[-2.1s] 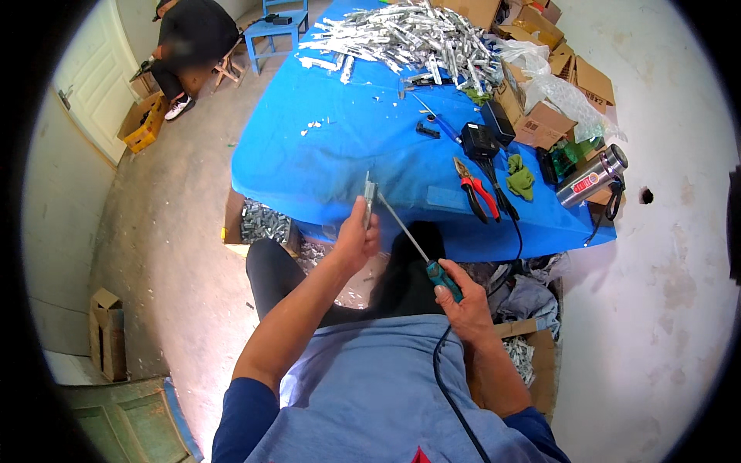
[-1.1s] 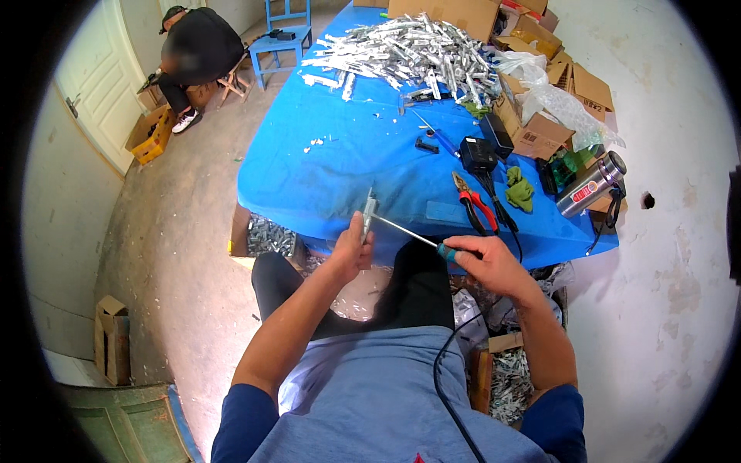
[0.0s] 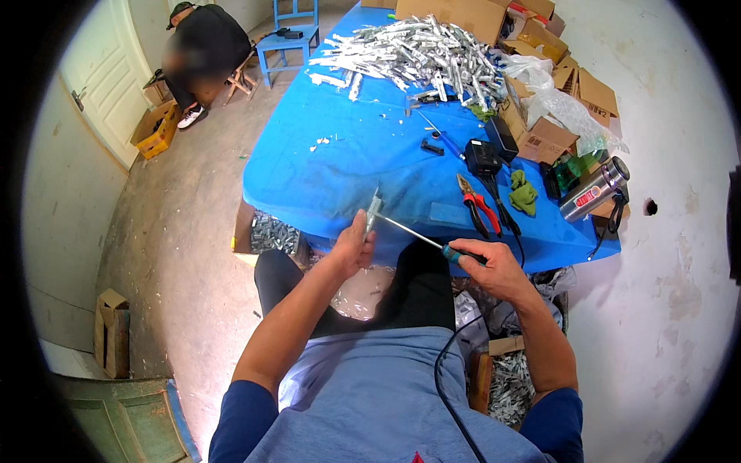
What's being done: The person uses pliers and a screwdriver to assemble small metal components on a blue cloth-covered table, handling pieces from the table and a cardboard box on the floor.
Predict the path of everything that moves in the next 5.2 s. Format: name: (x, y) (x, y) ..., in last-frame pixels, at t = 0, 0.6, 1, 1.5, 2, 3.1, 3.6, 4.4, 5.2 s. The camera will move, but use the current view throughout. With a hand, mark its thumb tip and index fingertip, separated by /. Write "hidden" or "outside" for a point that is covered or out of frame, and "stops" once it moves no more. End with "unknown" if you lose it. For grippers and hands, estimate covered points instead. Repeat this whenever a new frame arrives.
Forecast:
teal-handled screwdriver: (432, 242) (432, 242) (431, 244) (424, 243) (419, 251) (412, 237) (408, 247) (414, 234) (408, 241)
slim silver metal component: (372, 213) (372, 212) (371, 214) (368, 208) (366, 205) (363, 200) stops
right hand: (464, 258)/(456, 244) (464, 259)/(456, 249) (463, 260)/(453, 250) (453, 258)/(442, 249) (446, 266)/(436, 258) (434, 258)/(428, 240) (424, 270)/(421, 255) (439, 246)/(428, 241) (428, 261)/(423, 253)

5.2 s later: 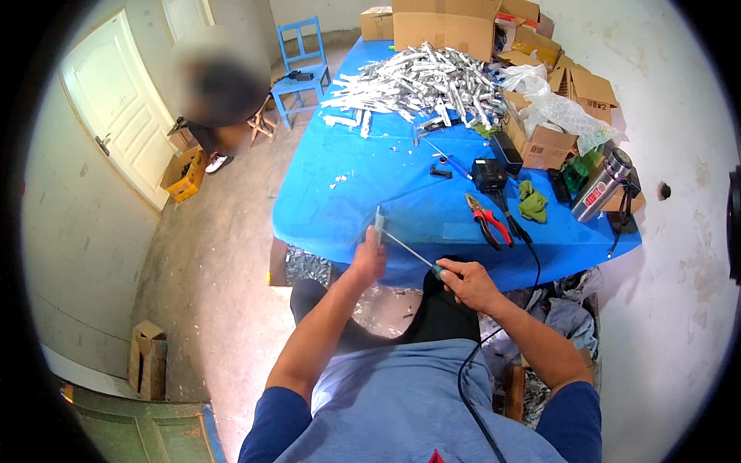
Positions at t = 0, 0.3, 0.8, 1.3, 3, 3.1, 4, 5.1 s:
right hand: (443, 277)/(439, 271) (436, 280)/(435, 262) (441, 281)/(434, 268) (436, 278)/(431, 259) (443, 267)/(435, 259) (443, 267)/(435, 259) (437, 265)/(429, 255) (444, 279)/(436, 263)

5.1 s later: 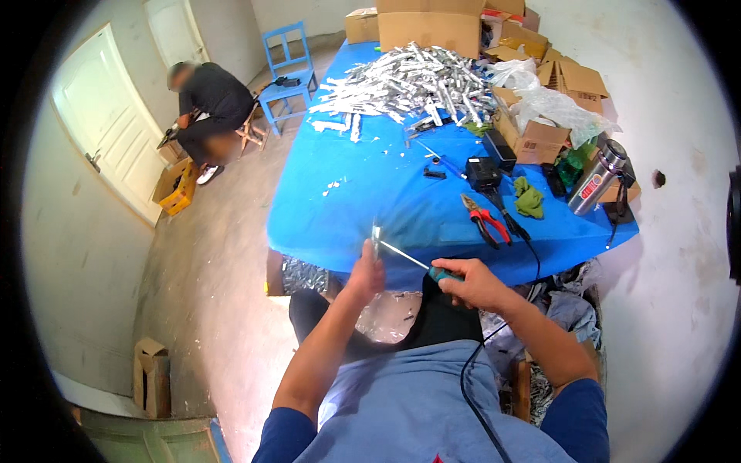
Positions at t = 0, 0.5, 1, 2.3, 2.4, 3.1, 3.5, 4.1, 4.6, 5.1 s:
right hand: (443, 281)/(434, 265) (437, 289)/(430, 272) (436, 288)/(429, 266) (438, 287)/(432, 270) (439, 286)/(430, 266) (434, 282)/(428, 268) (433, 276)/(427, 262) (434, 265)/(426, 251) (431, 268)/(424, 254) (437, 265)/(430, 258)

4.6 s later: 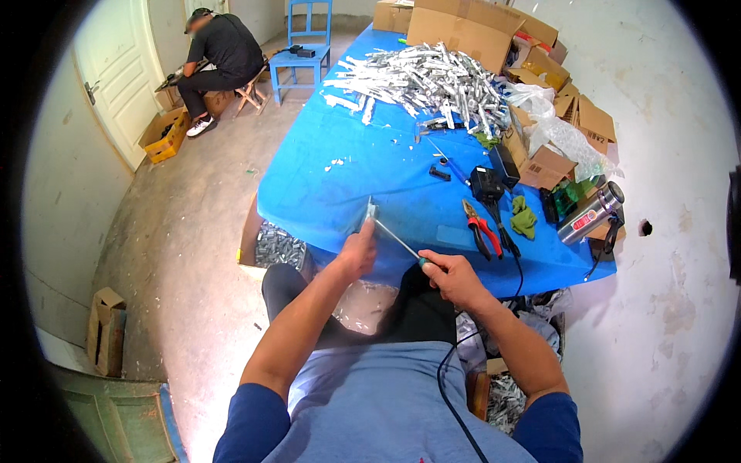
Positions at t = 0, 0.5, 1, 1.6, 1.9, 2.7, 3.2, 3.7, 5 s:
teal-handled screwdriver: (413, 253) (416, 252) (435, 207) (417, 211) (424, 221) (425, 269) (426, 263) (427, 266) (427, 234)
slim silver metal component: (369, 216) (369, 219) (384, 235) (402, 256) (390, 252) (370, 237) (374, 238) (373, 240) (374, 230)
left hand: (369, 219)/(362, 245) (368, 223)/(360, 250) (390, 248)/(383, 271) (403, 270)/(394, 293) (393, 263)/(388, 286) (376, 246)/(373, 266) (380, 247)/(373, 270) (380, 248)/(372, 271) (379, 243)/(369, 264)
right hand: (424, 267)/(418, 251) (432, 265)/(424, 256) (418, 235)/(426, 238) (415, 235)/(406, 226) (423, 241)/(421, 236) (451, 294)/(443, 272) (448, 285)/(440, 264) (453, 287)/(445, 267) (448, 244)/(434, 232)

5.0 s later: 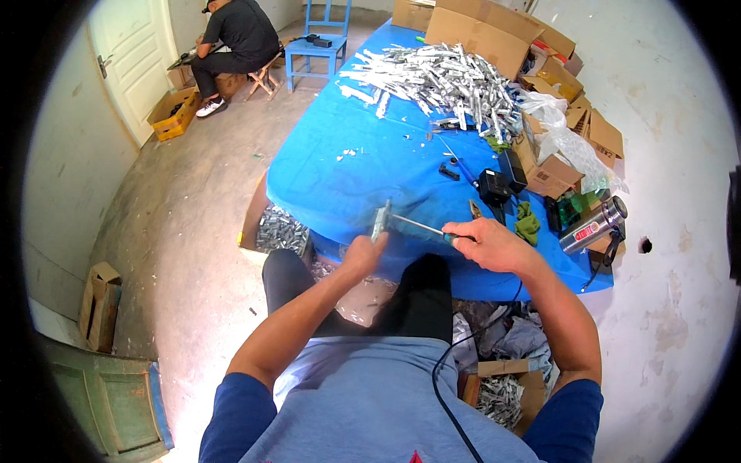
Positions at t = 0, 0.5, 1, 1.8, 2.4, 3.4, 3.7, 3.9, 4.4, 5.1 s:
teal-handled screwdriver: (435, 230) (433, 239) (437, 248) (436, 256) (411, 215) (392, 237) (391, 239) (408, 240) (407, 220) (395, 189)
slim silver metal component: (381, 222) (380, 223) (381, 224) (383, 228) (394, 241) (419, 278) (415, 275) (406, 256) (408, 246) (398, 229)
left hand: (385, 236)/(373, 256) (385, 237)/(371, 256) (386, 236)/(373, 255) (388, 241)/(375, 256) (399, 255)/(390, 268) (391, 241)/(396, 264) (391, 244)/(393, 265) (379, 238)/(378, 261) (381, 244)/(381, 267) (383, 241)/(379, 260)
right hand: (456, 241)/(442, 228) (459, 252)/(447, 240) (462, 262)/(450, 251) (461, 272)/(450, 258) (408, 245)/(414, 238) (421, 267)/(410, 254) (419, 265)/(409, 255) (430, 268)/(424, 260) (437, 245)/(432, 229) (420, 219)/(418, 203)

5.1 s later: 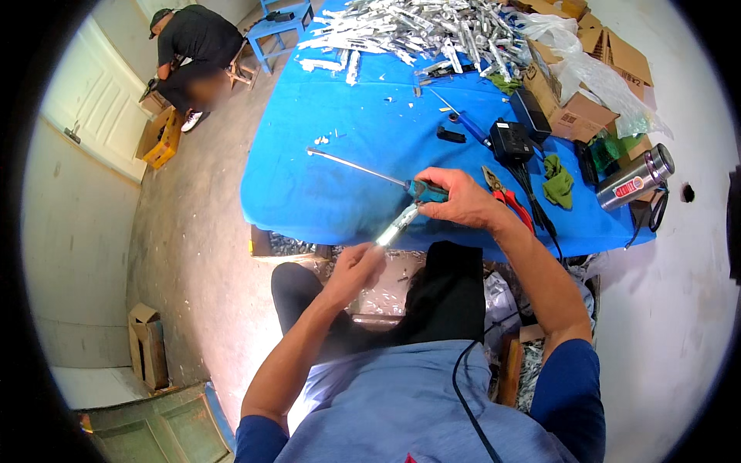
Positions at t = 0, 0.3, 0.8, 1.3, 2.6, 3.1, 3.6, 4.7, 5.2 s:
teal-handled screwdriver: (383, 177) (375, 180) (422, 167) (467, 252) (462, 240) (462, 237) (456, 233) (443, 224) (438, 219)
slim silver metal component: (397, 227) (393, 226) (393, 212) (395, 211) (392, 205) (389, 204) (383, 201) (366, 205) (379, 204)
left hand: (381, 247)/(382, 268) (392, 243)/(386, 260) (390, 231)/(385, 255) (400, 234)/(391, 255) (397, 224)/(385, 251) (397, 222)/(386, 252) (394, 219)/(378, 250) (386, 215)/(378, 254) (397, 219)/(386, 257)
right hand: (422, 211)/(416, 187) (418, 207)/(410, 184) (451, 204)/(448, 178) (510, 280)/(498, 258) (503, 259)/(488, 243) (502, 254)/(487, 240) (495, 252)/(481, 234) (484, 240)/(469, 228) (478, 233)/(465, 219)

